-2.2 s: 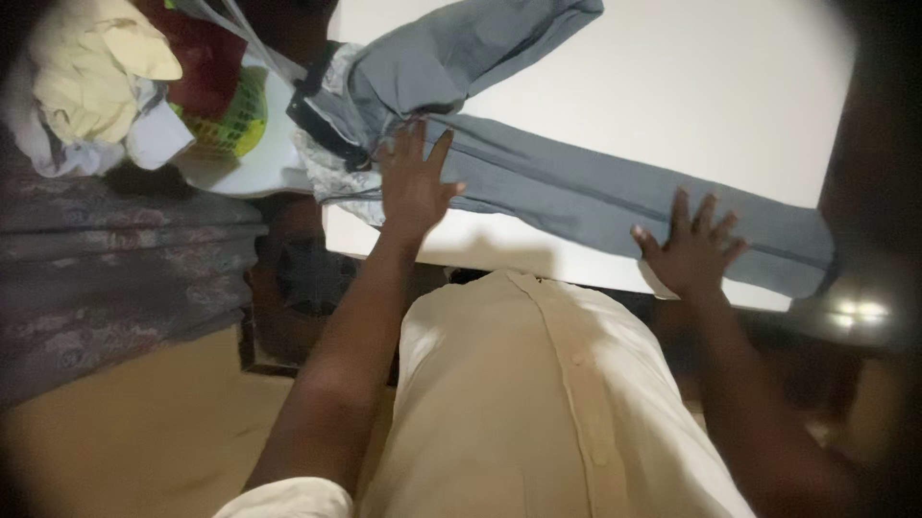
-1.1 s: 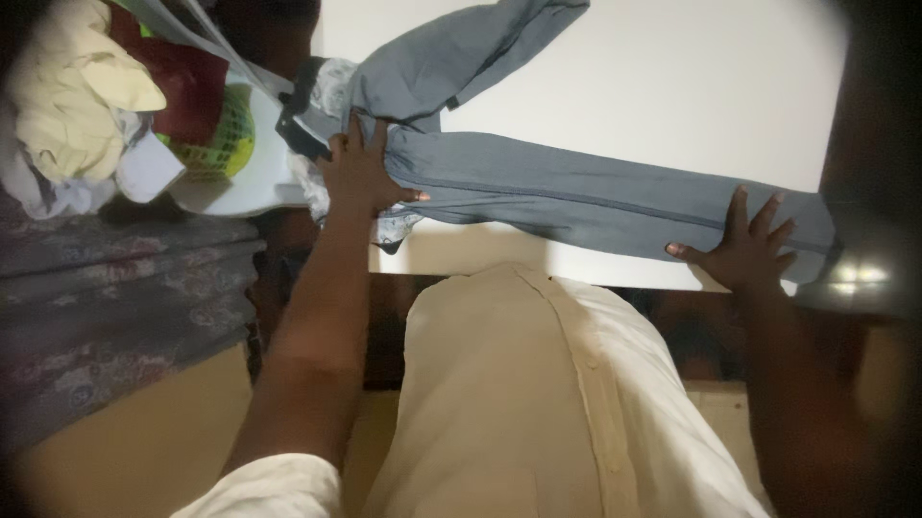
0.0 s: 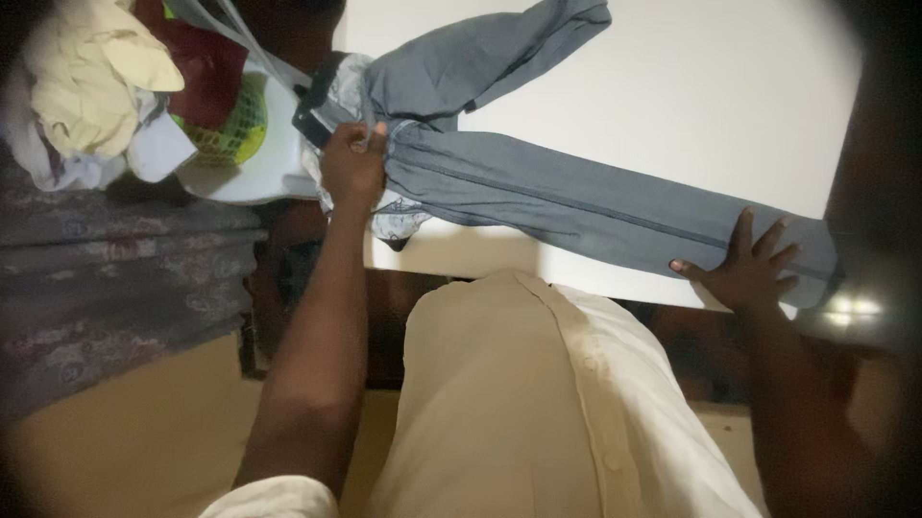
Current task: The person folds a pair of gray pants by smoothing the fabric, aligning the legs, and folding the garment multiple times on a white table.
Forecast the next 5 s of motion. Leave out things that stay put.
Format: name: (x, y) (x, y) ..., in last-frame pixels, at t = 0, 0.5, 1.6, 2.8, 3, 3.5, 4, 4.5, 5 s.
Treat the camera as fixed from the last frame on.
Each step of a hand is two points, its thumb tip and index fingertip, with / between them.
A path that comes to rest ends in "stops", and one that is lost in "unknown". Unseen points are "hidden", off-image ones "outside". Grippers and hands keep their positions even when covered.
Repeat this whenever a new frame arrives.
gray pants: (497, 165) (511, 176) (595, 217) (558, 163) (587, 11) (534, 131) (542, 135) (525, 140) (497, 102)
left hand: (381, 128)/(363, 132) (436, 146)/(430, 150) (496, 205)/(468, 223) (374, 87)/(372, 102) (289, 16)/outside (360, 210)/(345, 205) (474, 206)/(465, 174) (420, 165)/(416, 153) (349, 124)/(337, 117)
right hand: (671, 265)/(750, 212) (672, 267)/(741, 218) (686, 262)/(701, 263) (771, 140)/(787, 126) (886, 72)/(916, 49) (694, 239)/(736, 241) (722, 189)/(737, 189) (778, 291)/(780, 293) (778, 298)/(791, 304)

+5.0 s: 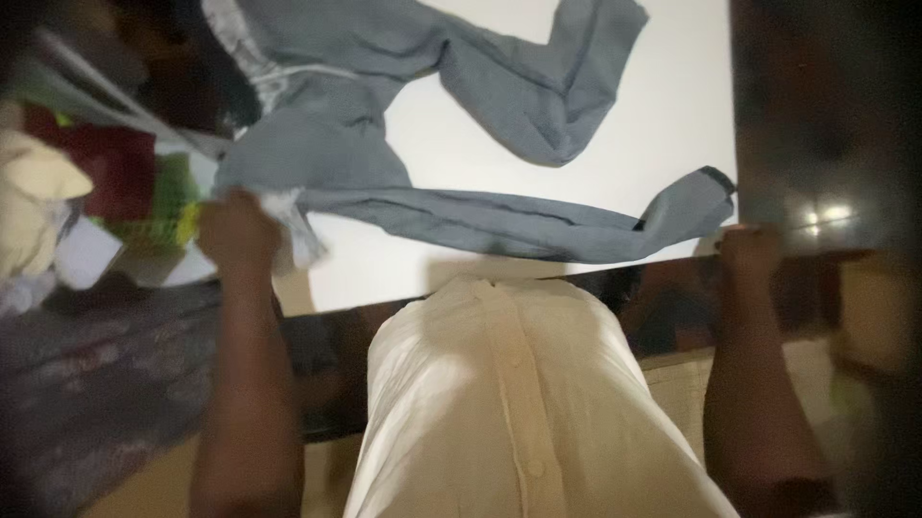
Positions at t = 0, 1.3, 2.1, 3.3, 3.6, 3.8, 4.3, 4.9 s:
gray pants: (382, 137) (422, 156) (441, 157) (411, 166) (384, 162) (398, 145) (380, 132) (374, 149)
left hand: (251, 198)/(237, 195) (276, 121)/(249, 107) (412, 215)/(415, 197) (387, 203)/(380, 223) (476, 235)/(500, 262) (463, 180)/(475, 182) (443, 193)/(413, 143) (424, 225)/(399, 159)
right hand: (722, 236)/(736, 238) (773, 177)/(811, 152) (636, 204)/(640, 181) (574, 239)/(575, 239) (538, 231)/(552, 224) (519, 239)/(535, 233) (472, 208)/(499, 142) (520, 149)/(518, 187)

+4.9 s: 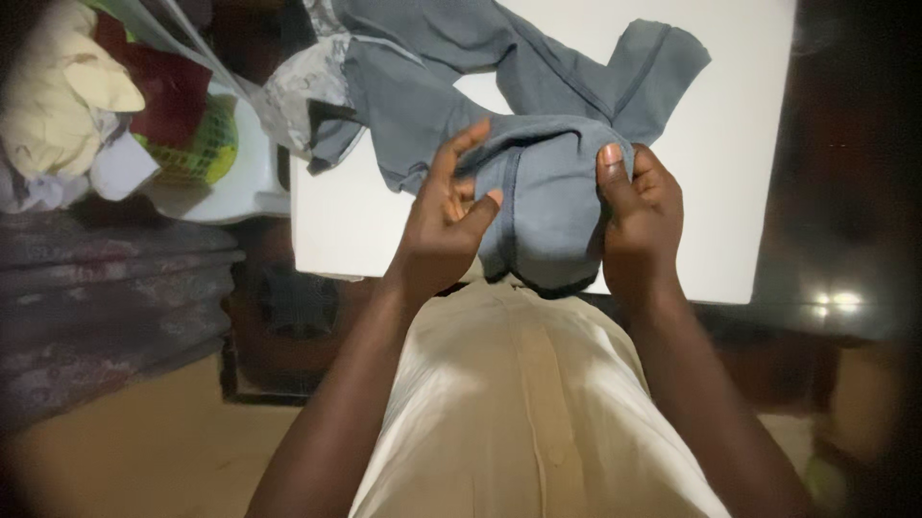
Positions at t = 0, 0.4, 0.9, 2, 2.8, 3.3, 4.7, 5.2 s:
gray pants: (468, 115) (454, 106) (497, 142) (483, 150) (506, 75) (497, 56) (513, 56) (504, 57)
left hand: (493, 201)/(483, 133) (483, 152)/(495, 195) (463, 251)/(460, 252) (493, 204)/(499, 199) (495, 178)/(476, 166) (536, 185)/(519, 174) (455, 124)/(465, 151) (424, 124)/(442, 152)
right hand: (611, 149)/(595, 186) (568, 234)/(571, 243) (683, 259)/(694, 255) (645, 277)/(653, 291) (644, 226)/(641, 232) (618, 198)/(621, 201) (629, 201)/(627, 192) (641, 188)/(649, 181)

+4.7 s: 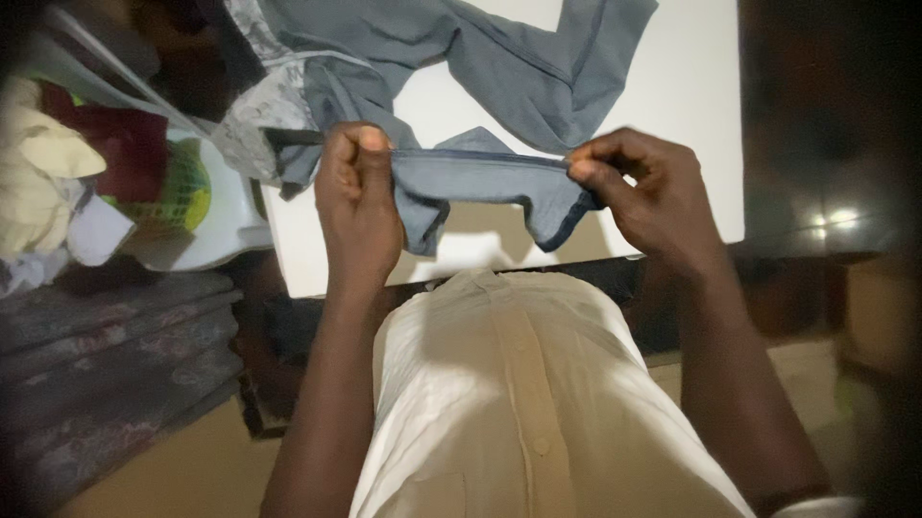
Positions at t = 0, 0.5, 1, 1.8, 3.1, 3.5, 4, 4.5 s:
left hand: (373, 133)/(395, 157) (343, 139)/(373, 163) (356, 155)/(378, 166) (423, 178)/(417, 173) (460, 226)/(459, 202) (450, 197)/(461, 183) (492, 206)/(484, 194) (505, 219)/(492, 218)
right hand: (572, 175)/(570, 165) (580, 159)/(591, 148) (560, 183)/(560, 220) (597, 164)/(605, 152) (597, 183)/(596, 180) (653, 179)/(649, 154) (522, 199)/(524, 192) (672, 162)/(677, 168)

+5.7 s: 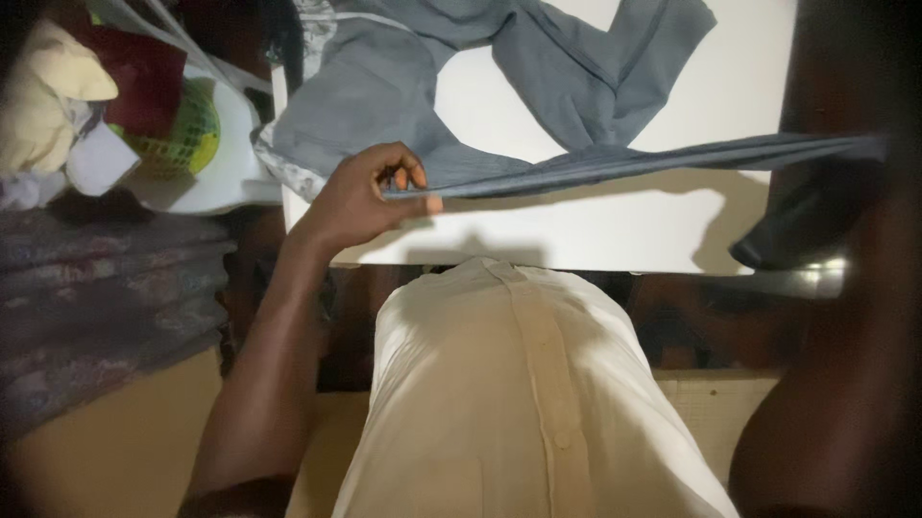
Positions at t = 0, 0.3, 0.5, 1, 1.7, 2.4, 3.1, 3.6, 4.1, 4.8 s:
gray pants: (475, 155) (476, 163) (475, 165) (496, 123) (499, 138) (497, 134) (497, 147) (486, 154) (485, 158) (504, 160)
left hand: (438, 215)/(416, 188) (433, 189)/(426, 194) (436, 207)/(427, 203) (355, 108)/(357, 112) (357, 142)/(373, 131) (369, 206)/(378, 213) (411, 246)/(399, 231) (385, 203)/(384, 198) (447, 181)/(466, 194) (510, 192)/(530, 222)
right hand: (839, 180)/(858, 169) (831, 180)/(854, 165) (832, 176)/(854, 162) (824, 168)/(854, 149) (786, 168)/(801, 164) (703, 211)/(706, 212) (625, 220)/(622, 231) (662, 199)/(651, 208) (670, 192)/(651, 199) (568, 201)/(551, 213)

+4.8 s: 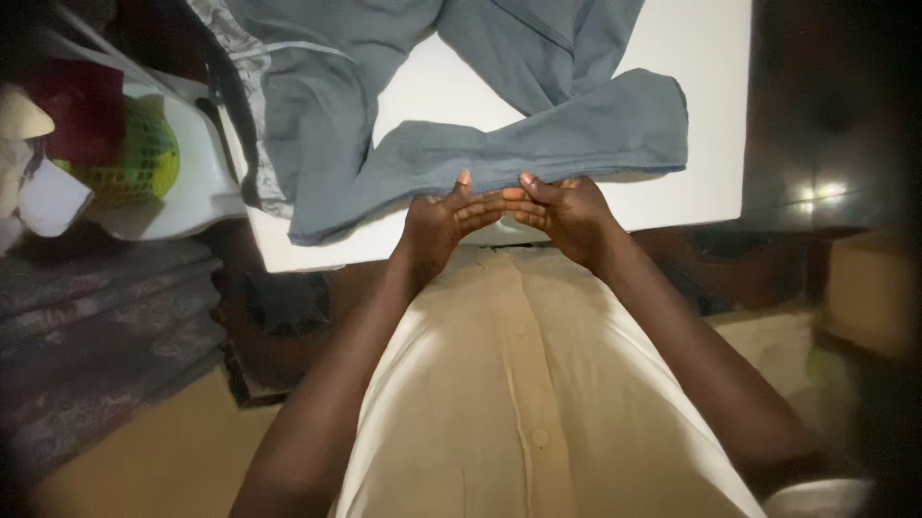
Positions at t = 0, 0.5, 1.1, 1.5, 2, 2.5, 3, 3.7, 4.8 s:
gray pants: (454, 140) (460, 143) (444, 148) (437, 147) (437, 149) (419, 154) (426, 111) (429, 118) (467, 111)
left hand: (464, 172)/(493, 199) (480, 175)/(491, 199) (443, 175)/(457, 202) (433, 179)/(447, 203) (442, 168)/(462, 195) (415, 170)/(442, 190) (324, 141)/(359, 137) (253, 156)/(282, 135) (387, 208)/(383, 196)
right hand: (526, 172)/(512, 186) (543, 164)/(532, 180) (650, 142)/(640, 152) (687, 132)/(679, 146) (554, 134)/(513, 192) (514, 157)/(504, 175) (631, 114)/(618, 123) (779, 100)/(756, 102) (598, 171)/(608, 162)

